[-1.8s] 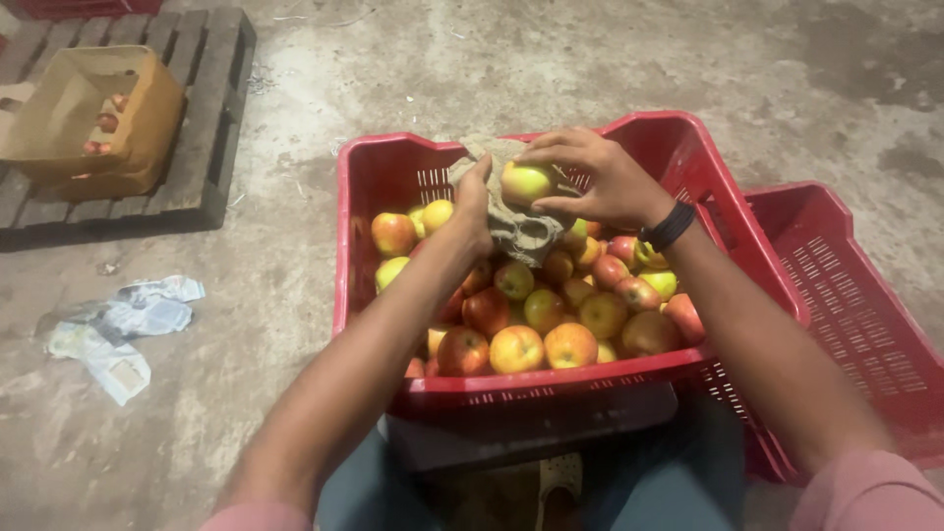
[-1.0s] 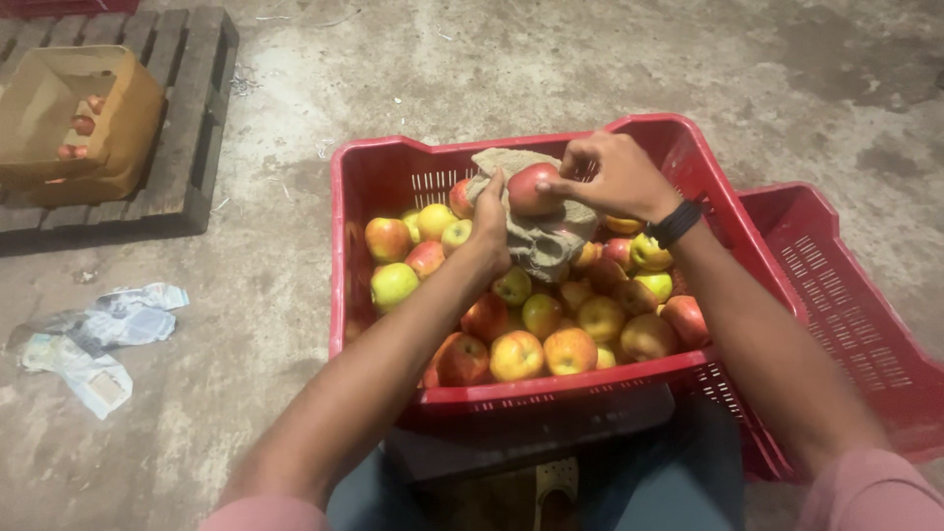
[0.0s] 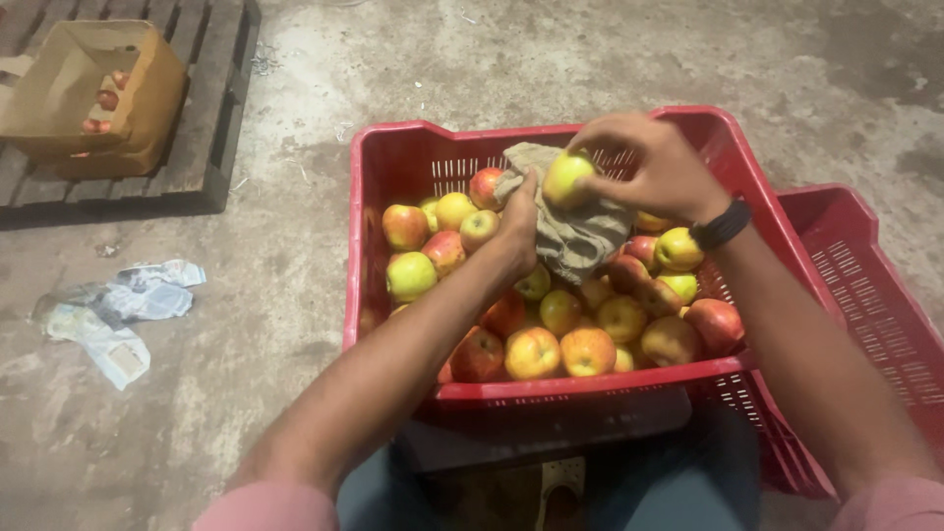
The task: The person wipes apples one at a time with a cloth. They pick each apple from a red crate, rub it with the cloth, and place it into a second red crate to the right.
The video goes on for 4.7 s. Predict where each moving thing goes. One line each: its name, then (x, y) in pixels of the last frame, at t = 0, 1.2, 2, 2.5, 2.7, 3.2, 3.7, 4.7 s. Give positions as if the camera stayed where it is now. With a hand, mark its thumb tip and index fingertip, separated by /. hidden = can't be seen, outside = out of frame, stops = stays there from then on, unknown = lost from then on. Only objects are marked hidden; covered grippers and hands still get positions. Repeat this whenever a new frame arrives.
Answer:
beige wiping cloth: (569, 226) (561, 218) (560, 229) (566, 223) (561, 216) (564, 225) (556, 227) (549, 215)
red and green apple: (569, 181) (570, 166) (569, 189) (579, 179) (571, 162) (570, 188) (562, 194) (567, 178)
left hand: (531, 167)/(570, 182) (526, 156)/(572, 166) (528, 156)/(573, 174) (531, 155)/(578, 168) (523, 153)/(574, 165) (528, 149)/(577, 163) (525, 151)/(568, 168) (528, 148)/(578, 170)
right hand: (578, 189)/(574, 147) (559, 193)/(574, 126) (582, 200)/(567, 162) (573, 199)/(563, 143) (569, 177)/(572, 126) (575, 194)/(574, 109) (568, 204)/(558, 144) (569, 211)/(564, 147)

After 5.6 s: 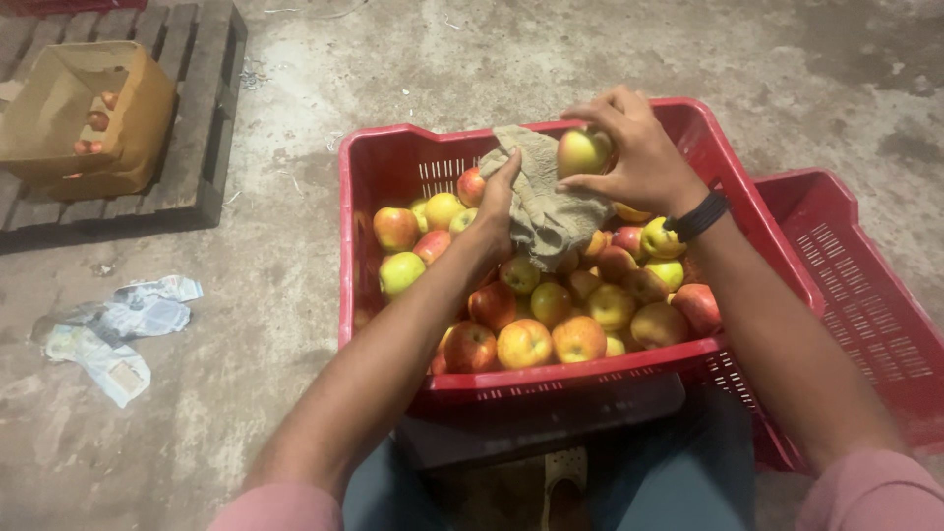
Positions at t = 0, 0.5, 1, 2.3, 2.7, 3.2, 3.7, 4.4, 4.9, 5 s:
beige wiping cloth: (547, 204) (555, 189) (535, 177) (534, 177) (530, 200) (531, 210) (533, 215) (533, 226) (526, 208) (527, 209)
red and green apple: (584, 153) (635, 132) (865, 220) hidden hidden hidden hidden hidden hidden hidden
large orange-yellow apple: (631, 208) (631, 208) (631, 208) (614, 200) (531, 163) (538, 165) (543, 179) (545, 190) (523, 168) (530, 167)
left hand: (517, 147)/(560, 157) (526, 146)/(564, 156) (501, 135)/(540, 139) (501, 137)/(531, 142) (483, 141)/(516, 141) (494, 147)/(528, 154) (491, 145)/(512, 154) (504, 145)/(545, 155) (479, 139)/(533, 149) (480, 141)/(525, 144)
right hand: (562, 190)/(563, 122) (611, 149)/(622, 100) (888, 186)/(892, 198) (616, 214)/(607, 195) (570, 177)/(548, 116) (544, 171)/(559, 154) (536, 183)/(544, 154) (548, 163)/(550, 168) (531, 171)/(545, 149) (545, 163)/(563, 163)

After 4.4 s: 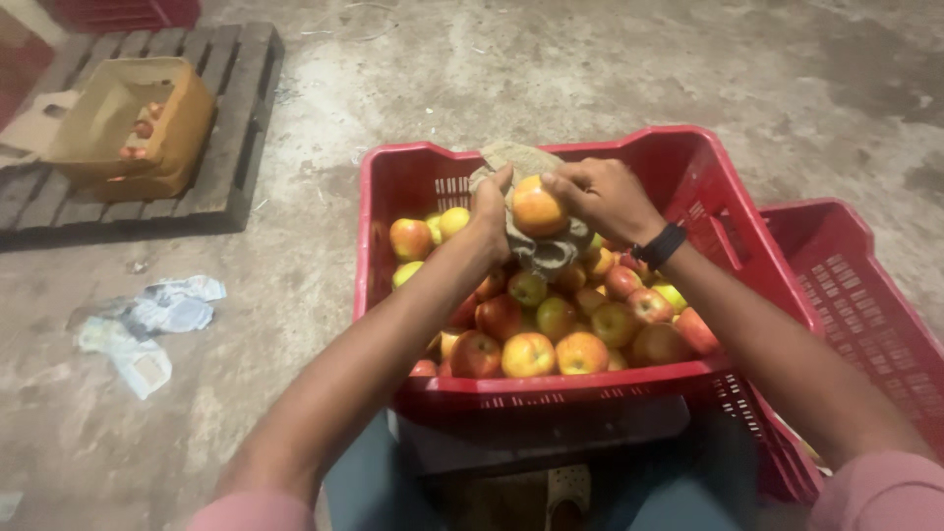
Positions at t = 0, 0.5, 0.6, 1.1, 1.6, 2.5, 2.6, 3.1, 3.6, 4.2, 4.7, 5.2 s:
beige wiping cloth: (537, 240) (530, 223) (532, 223) (543, 232) (542, 230) (539, 231) (543, 226) (546, 231) stops
large orange-yellow apple: (540, 205) (522, 185) (529, 184) (532, 193) (539, 190) (531, 188) (532, 186) (540, 190) (534, 196) (544, 188) stops
left hand: (510, 163)/(550, 172) (486, 157)/(539, 167) (487, 159)/(531, 162) (502, 157)/(546, 161) (504, 161)/(556, 175) (494, 169)/(547, 176) (493, 166)/(544, 172) (501, 173)/(551, 184) (503, 173)/(554, 185) (513, 172)/(561, 183) (512, 169)/(564, 185) (523, 172)/(568, 186)
right hand: (548, 180)/(552, 184) (532, 188)/(546, 167) (546, 180)/(565, 180) (547, 172)/(555, 183) (544, 173)/(558, 178) (548, 205)/(543, 160) (546, 181)/(553, 171) (541, 181)/(552, 171) (536, 209)/(532, 166) (540, 217)/(540, 158) (539, 209)/(540, 161) (546, 218)/(534, 162)

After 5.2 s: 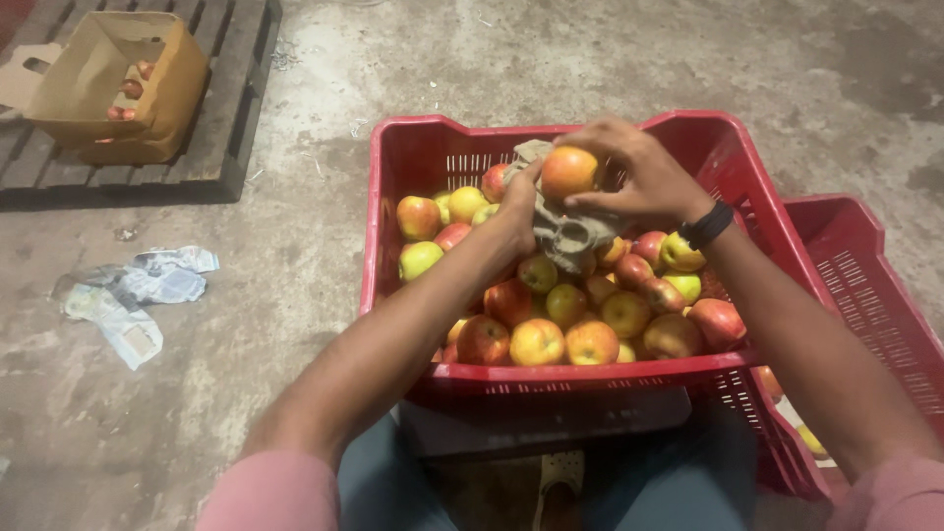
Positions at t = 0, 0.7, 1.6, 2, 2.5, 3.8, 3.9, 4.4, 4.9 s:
beige wiping cloth: (565, 226) (569, 226) (560, 211) (562, 203) (564, 206) (563, 232) (565, 230) (563, 211) (567, 224)
large orange-yellow apple: (569, 174) (573, 185) (573, 165) (570, 140) (578, 149) (573, 194) (572, 190) (575, 161) (571, 184)
left hand: (544, 156)/(588, 173) (537, 159)/(583, 181) (530, 139)/(581, 154) (532, 136)/(579, 151) (537, 145)/(587, 161) (546, 145)/(591, 165) (547, 145)/(593, 163) (543, 139)/(594, 159) (545, 150)/(590, 172)
right hand: (574, 205)/(564, 145) (588, 199)/(574, 134) (580, 191)/(585, 103) (582, 178)/(588, 108) (576, 183)/(590, 115) (585, 222)/(561, 160) (579, 215)/(562, 147) (576, 197)/(583, 125) (585, 179)/(571, 155)

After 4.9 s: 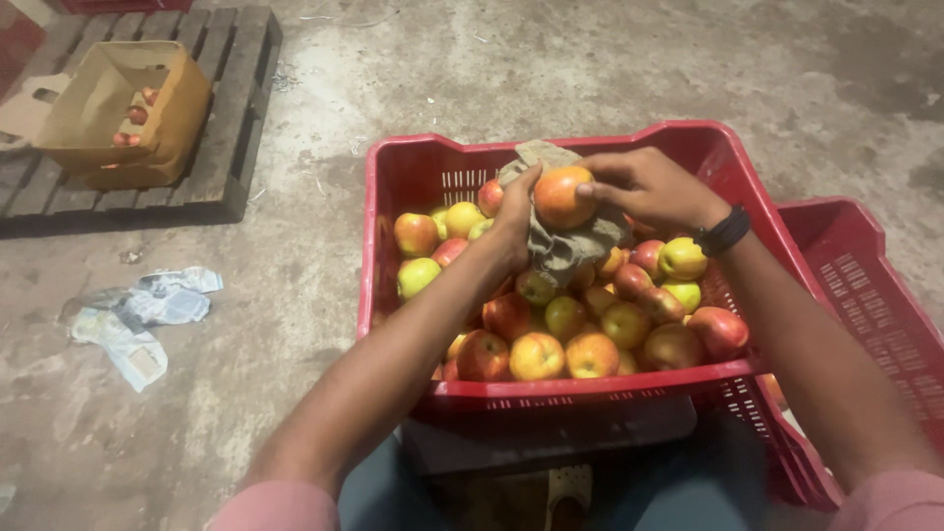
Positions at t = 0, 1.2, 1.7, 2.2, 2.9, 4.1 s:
right hand: (577, 192)/(563, 168) (559, 218)/(556, 157) (569, 210)/(562, 143) (561, 224)/(552, 161) (567, 227)/(550, 158) (559, 221)/(554, 154)

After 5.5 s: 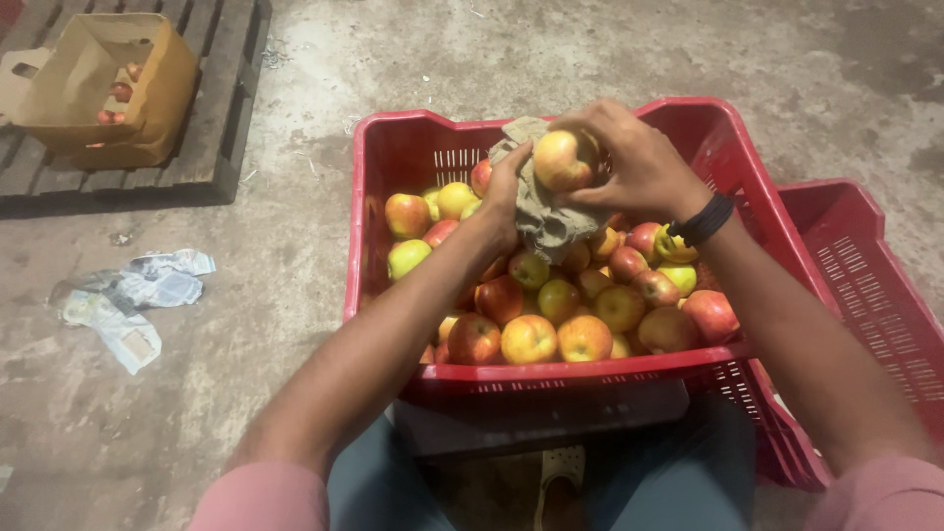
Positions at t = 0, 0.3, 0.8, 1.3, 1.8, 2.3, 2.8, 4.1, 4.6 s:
beige wiping cloth: (549, 209) (564, 184) (558, 180) (554, 176) (552, 187) (533, 202) (531, 170) (554, 205) (542, 199)
large orange-yellow apple: (565, 161) (643, 110) (799, 211) hidden hidden hidden hidden hidden hidden
yellow-green apple: (676, 243) (676, 243) (676, 243) (676, 243) (665, 221) (565, 182) (567, 199) (555, 152) (563, 156)
left hand: (531, 142)/(575, 152) (537, 141)/(574, 152) (527, 135)/(561, 139) (519, 132)/(555, 131) (549, 149)/(568, 159) (521, 152)/(549, 157) (516, 151)/(543, 162) (518, 143)/(566, 149) (510, 147)/(547, 153)
right hand: (566, 199)/(555, 125) (633, 143)/(643, 78) (792, 189)/(826, 181) (668, 167)/(666, 143) (654, 230)/(648, 196) (564, 205)/(552, 159) (556, 218)/(552, 192) (567, 172)/(564, 139) (558, 186)/(552, 141)

